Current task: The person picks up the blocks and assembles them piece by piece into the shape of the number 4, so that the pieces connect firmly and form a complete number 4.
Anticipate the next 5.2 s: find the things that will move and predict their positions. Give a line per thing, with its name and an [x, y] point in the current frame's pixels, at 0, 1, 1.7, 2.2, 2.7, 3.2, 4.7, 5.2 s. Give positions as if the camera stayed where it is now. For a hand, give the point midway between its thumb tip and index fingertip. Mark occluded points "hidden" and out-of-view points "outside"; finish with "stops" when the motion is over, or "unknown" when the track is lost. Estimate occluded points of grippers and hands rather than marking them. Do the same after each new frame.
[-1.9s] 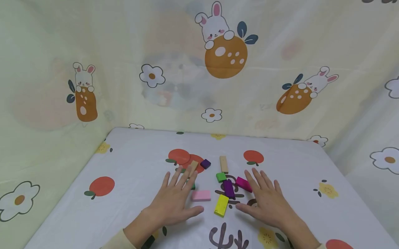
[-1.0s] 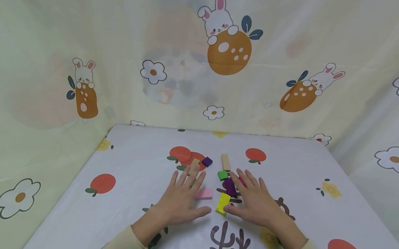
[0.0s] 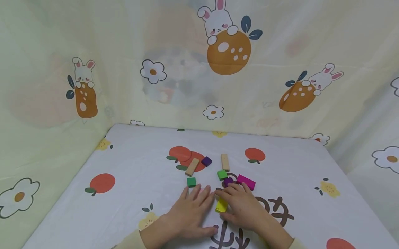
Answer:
yellow rectangular block: [221, 204] [221, 226] stops
long purple block: [229, 182] [229, 182] [229, 182] [229, 182] [229, 182] [230, 186] [224, 205] [224, 204]
right hand: [223, 202] [219, 222] [216, 227] [223, 218] [233, 190] [232, 185] [223, 207] [224, 204]

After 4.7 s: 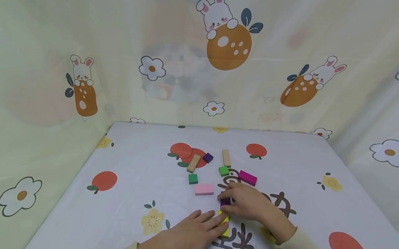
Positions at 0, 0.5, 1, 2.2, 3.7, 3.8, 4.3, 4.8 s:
light green cube: [224, 171] [224, 171] [224, 171] [224, 171] [222, 174] [222, 174] [224, 182] [223, 186]
right hand: [225, 203] [225, 200] [223, 201] [224, 194] [226, 172] [226, 172] [226, 181] [225, 186]

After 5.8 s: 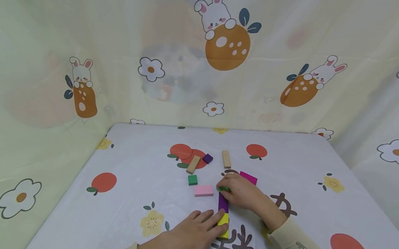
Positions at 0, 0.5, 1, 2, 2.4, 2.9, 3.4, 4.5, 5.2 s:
magenta rectangular block: [249, 178] [249, 178] [249, 178] [249, 178] [244, 178] [240, 178] [241, 179] [233, 190] [232, 191]
left hand: [231, 241] [233, 235] [232, 220] [233, 212] stops
right hand: [225, 189] [225, 190] [226, 189] [226, 183] [235, 175] [243, 177] [245, 177] [235, 188] [234, 190]

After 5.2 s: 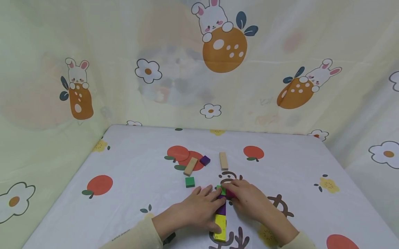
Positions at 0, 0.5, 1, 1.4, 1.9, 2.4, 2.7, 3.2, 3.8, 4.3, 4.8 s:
left hand: [231, 213] [230, 213] [231, 213] [231, 213] [231, 213] [232, 213] [223, 206] [214, 193] [210, 194] [211, 192] [214, 190]
right hand: [231, 191] [229, 204] [226, 207] stops

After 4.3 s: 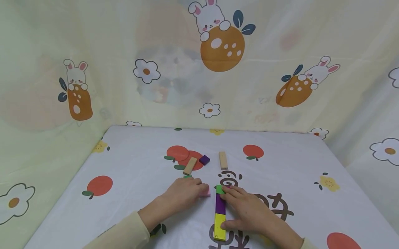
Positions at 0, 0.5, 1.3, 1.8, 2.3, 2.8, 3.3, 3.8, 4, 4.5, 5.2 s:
left hand: [211, 191] [213, 189] [217, 187] [216, 187] [216, 187] [217, 191] [223, 197] [227, 203] [230, 203] [230, 207] [228, 208]

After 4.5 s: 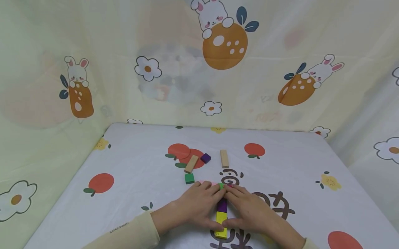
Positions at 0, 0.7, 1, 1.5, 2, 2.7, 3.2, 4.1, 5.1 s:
right hand: [226, 205] [226, 205] [226, 204] [228, 202] [228, 201] [228, 186] [227, 179] [226, 166] [223, 160]

